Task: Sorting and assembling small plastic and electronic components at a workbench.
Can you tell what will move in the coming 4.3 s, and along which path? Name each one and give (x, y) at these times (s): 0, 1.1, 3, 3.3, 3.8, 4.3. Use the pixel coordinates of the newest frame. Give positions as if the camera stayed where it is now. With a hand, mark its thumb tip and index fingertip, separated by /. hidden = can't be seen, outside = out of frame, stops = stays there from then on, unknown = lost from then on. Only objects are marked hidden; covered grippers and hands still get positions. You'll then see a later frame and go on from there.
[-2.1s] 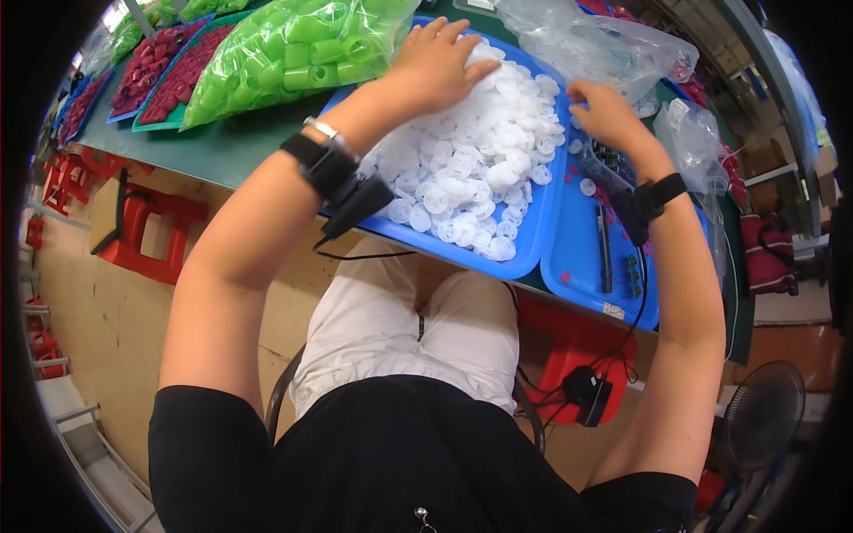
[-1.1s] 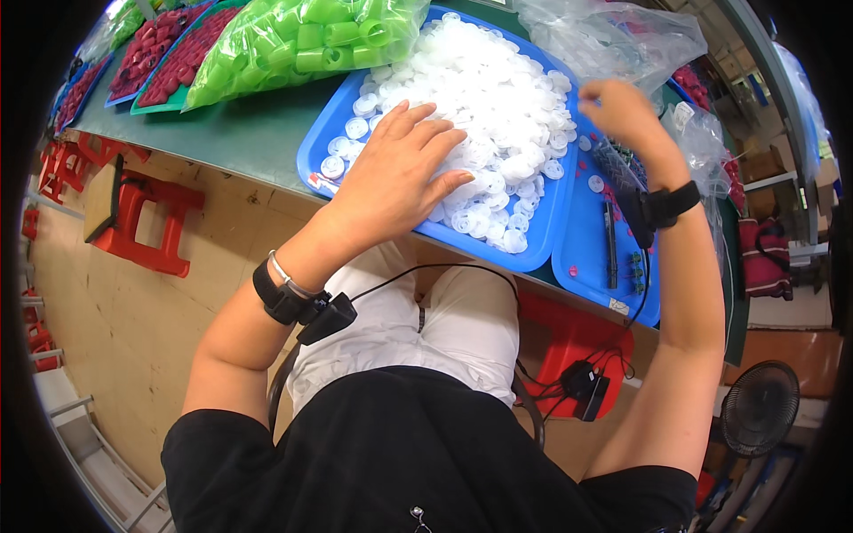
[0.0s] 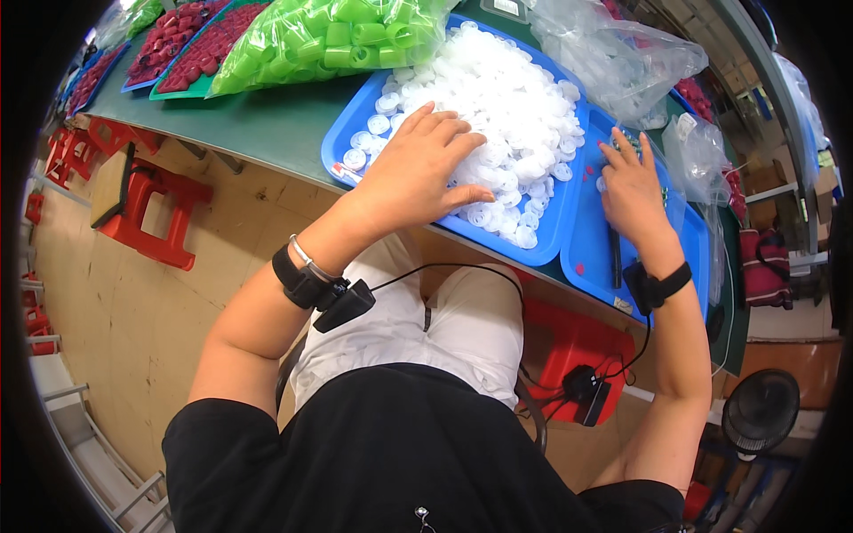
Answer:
clear plastic bag of white discs: (616, 60) (616, 60) (548, 51) (588, 43) (568, 65) (521, 37)
right hand: (609, 183)/(611, 174) (525, 61)/(539, 51) (561, 40)/outside (719, 56)/(709, 58) (646, 63)/(642, 64) outside

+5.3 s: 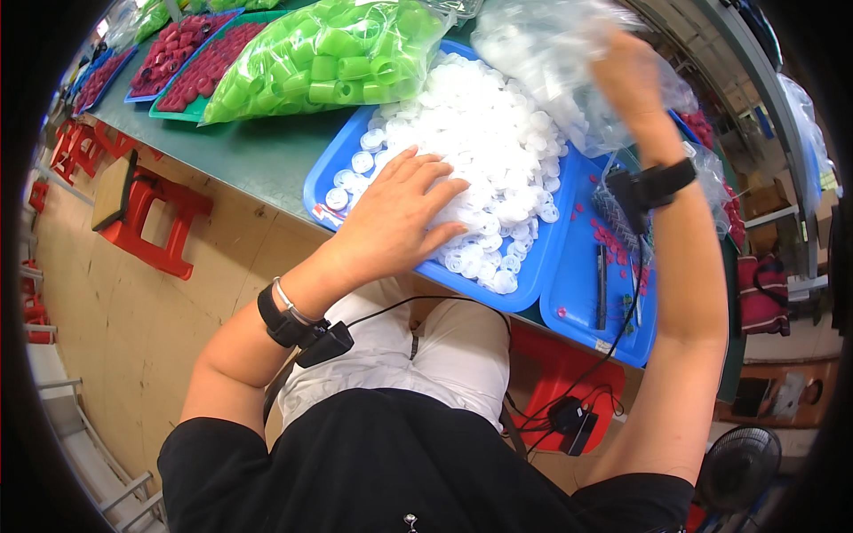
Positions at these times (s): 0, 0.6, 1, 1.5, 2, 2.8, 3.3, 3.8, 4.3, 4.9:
clear plastic bag of white discs: (566, 64) (619, 93) (634, 80) stops
green circuit board strip: hidden hidden hidden hidden hidden (663, 245) (663, 245) (663, 245) (682, 232) hidden
left hand: (455, 225)/(462, 185) (454, 227)/(463, 187) (442, 242)/(467, 207) (413, 200)/(427, 177) (453, 224)/(468, 179) (445, 204)/(453, 166) (439, 201)/(448, 175) (427, 184)/(436, 176) (430, 184)/(442, 174) (277, 105)/(294, 120)
right hand: (600, 46)/(595, 36) (678, 92)/(682, 90) (552, 204)/(550, 159) (514, 260)/(502, 230) (504, 264)/(491, 227) outside (585, 357)/(590, 352) (663, 236)/(667, 237) (682, 229)/(684, 225) (543, 127)/(537, 90)

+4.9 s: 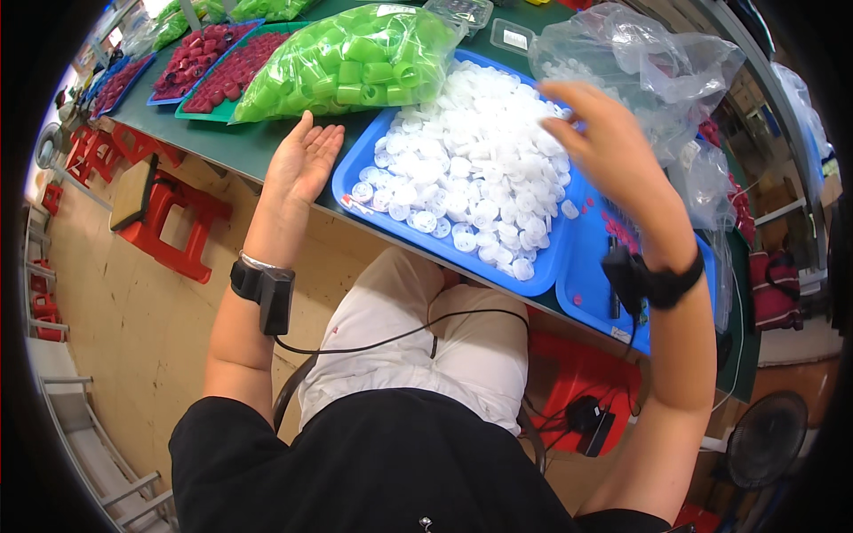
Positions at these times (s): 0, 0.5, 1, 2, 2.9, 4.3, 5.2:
bag of green plastic caps: (349, 64) (346, 61) outside (524, 73) (528, 63) (541, 79) (541, 79)
clear lidded box of circuit boards: (460, 12) (460, 12) hidden hidden (369, 48) (714, 262) (738, 286)
left hand: (305, 107)/(320, 124) (305, 66)/(352, 70) outside (465, 32)/(461, 29) (327, 72)/(324, 61) (700, 232)/(678, 225) (486, 104)/(499, 111)
right hand: (553, 123)/(546, 90) (447, 34)/(448, 32) outside (564, 123)/(568, 114) (539, 146)/(548, 99) (724, 314)/(718, 291) (737, 320)/(742, 313)

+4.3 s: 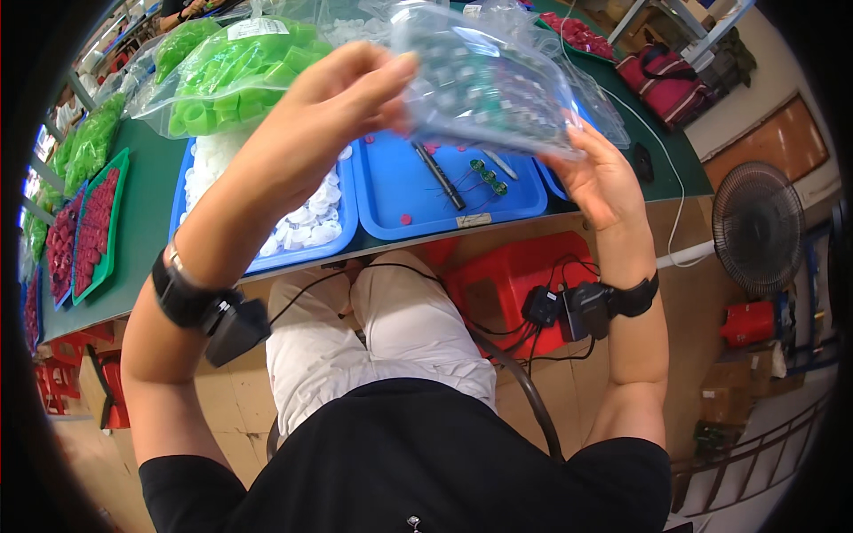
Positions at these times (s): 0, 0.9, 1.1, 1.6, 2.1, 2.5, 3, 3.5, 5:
bag of green plastic caps: (240, 75) (240, 75) (240, 75) (242, 63) (244, 70) (242, 78) (224, 86) (224, 88) (233, 88)
clear lidded box of circuit boards: (486, 83) (603, 95) (606, 102) stops
left hand: (400, 72)/(404, 85) (184, 153)/(206, 143) (122, 149)/(129, 144) (191, 56)/(220, 55) (276, 129)/(277, 109) (276, 167)/(270, 142) (294, 150)/(286, 120) (301, 172)/(302, 149) (270, 137)/(272, 150)
right hand: (575, 124)/(559, 109) (623, 124)/(628, 116) (536, 68)/(520, 68) (308, 29)/(314, 44) (294, 23)/(299, 30) (319, 60)/(332, 48) (267, 75)/(270, 72) (266, 86)/(269, 81) (264, 9)/(274, 6)

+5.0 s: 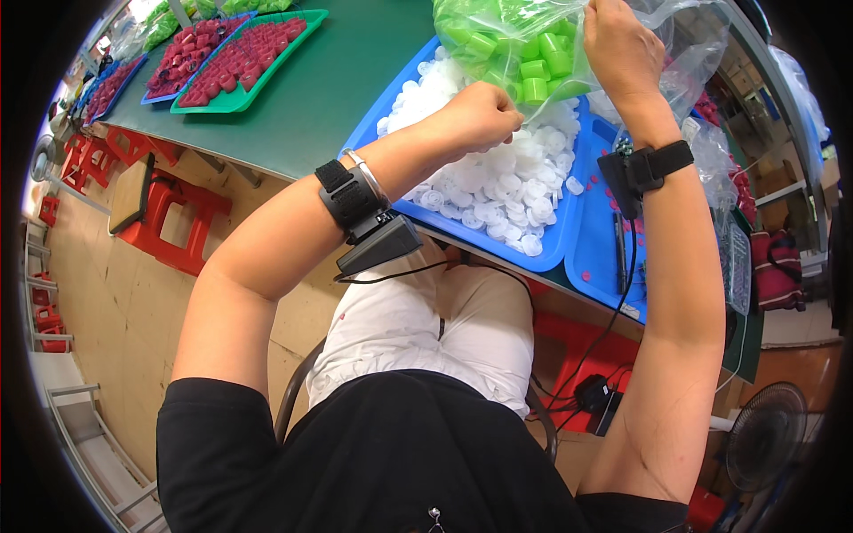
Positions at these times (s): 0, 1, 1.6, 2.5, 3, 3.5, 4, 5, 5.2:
bag of green plastic caps: (517, 51) (518, 81) stops
green circuit board strip with wires: (648, 279) (648, 279) (648, 279) (680, 271) (596, 348) (539, 360) (529, 372) (530, 368) (545, 366)
white plastic disc: hidden hidden hidden hidden (520, 331) (510, 338) (514, 350) (510, 360) (507, 353)
left hand: (522, 121)/(512, 131) (511, 164)/(518, 132) (491, 182)/(505, 168) (529, 201)/(531, 186) (524, 335)/(531, 322) (510, 341)/(520, 326) (515, 354)/(523, 338) (510, 346)/(509, 349) (506, 352)/(511, 345)
right hand: (592, 15)/(599, 20) (648, 118)/(651, 107) (680, 212)/(680, 211) (678, 256)/(675, 255) (602, 325)/(582, 316) (553, 341)/(540, 332) (547, 355)/(536, 349) (525, 363)/(530, 343) (551, 355)/(549, 331)

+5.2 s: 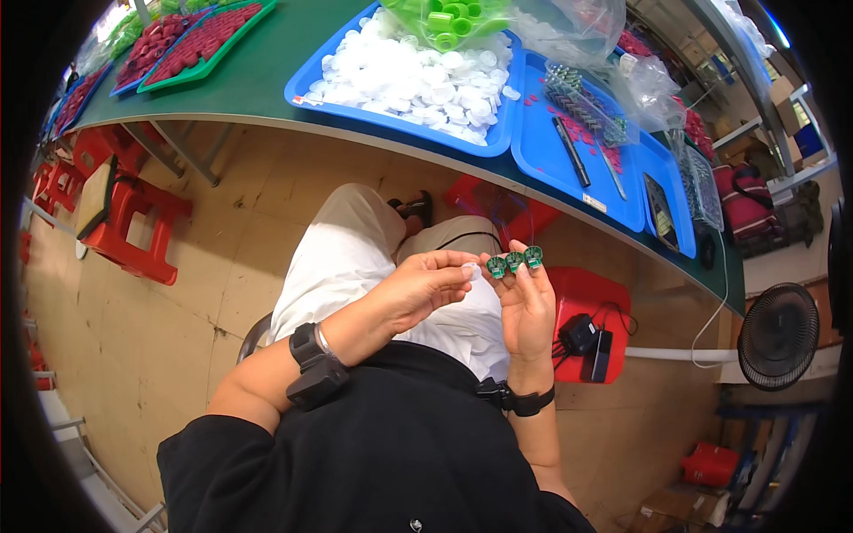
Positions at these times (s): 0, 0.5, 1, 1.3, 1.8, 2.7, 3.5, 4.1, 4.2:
green circuit board strip with wires: (514, 261) (507, 281) (489, 280) (489, 278) (488, 279) (484, 275) (483, 270) (491, 273) (490, 273)
right hand: (520, 265)/(514, 242) (518, 274)/(497, 260) (495, 284)/(493, 266) (490, 287)/(493, 268) (494, 285)/(497, 271) (493, 280)/(495, 271) stops

